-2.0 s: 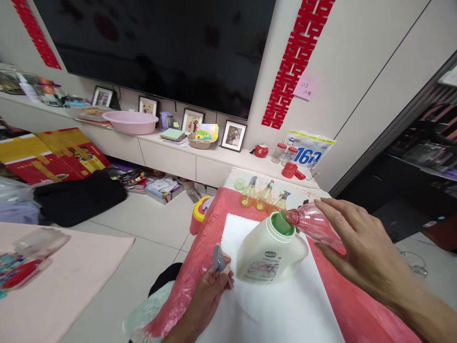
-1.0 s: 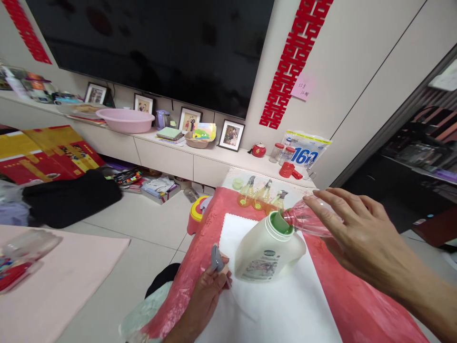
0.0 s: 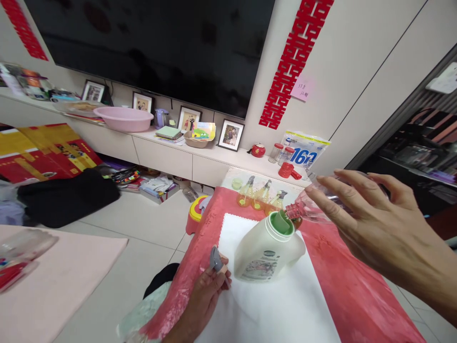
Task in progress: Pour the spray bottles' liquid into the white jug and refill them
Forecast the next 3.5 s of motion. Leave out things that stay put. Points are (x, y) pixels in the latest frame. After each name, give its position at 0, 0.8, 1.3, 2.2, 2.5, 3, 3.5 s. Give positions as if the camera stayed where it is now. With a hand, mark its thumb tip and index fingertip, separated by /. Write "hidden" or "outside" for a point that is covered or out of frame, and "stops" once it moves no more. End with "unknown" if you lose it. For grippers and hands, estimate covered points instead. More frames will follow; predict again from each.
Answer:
clear pink spray bottle: (325, 203) (329, 201) (347, 282) (269, 316) (266, 320) (256, 324) (252, 327)
grey and pink trigger spray head: (216, 261) (216, 261) (203, 252) (228, 265) (230, 263) (223, 262) (228, 263)
left hand: (224, 271)/(227, 262) (224, 268)/(227, 261) (210, 255)/(213, 249) (242, 283)/(242, 264) (244, 281)/(241, 279) (236, 279)/(237, 271) (238, 288)/(241, 276)
right hand: (347, 210)/(311, 193) (330, 213)/(301, 200) (338, 309)/(325, 255) (268, 328)/(268, 282) (264, 332)/(268, 285) (258, 342)/(259, 286) outside/(255, 287)

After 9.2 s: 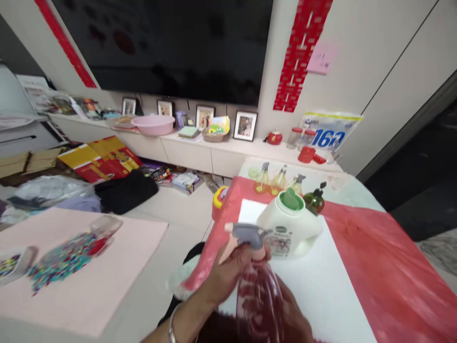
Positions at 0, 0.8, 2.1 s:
grey and pink trigger spray head: (247, 235) (240, 235) (250, 248)
left hand: (254, 249)/(261, 248) (251, 250)/(257, 238) (247, 267)/(253, 261)
right hand: (276, 302)/(256, 274) (276, 272)/(256, 274) (256, 257)/(247, 249)

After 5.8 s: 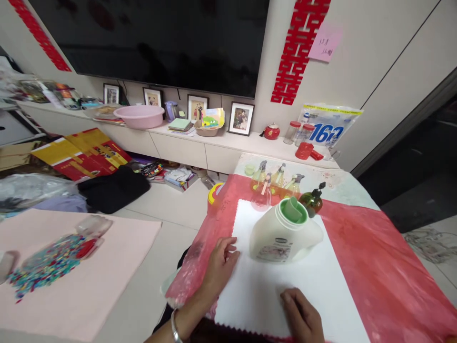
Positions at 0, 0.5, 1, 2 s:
left hand: (238, 248)/(237, 239) (258, 264)/(267, 299) (260, 264)/(261, 311) (258, 264)/(260, 311)

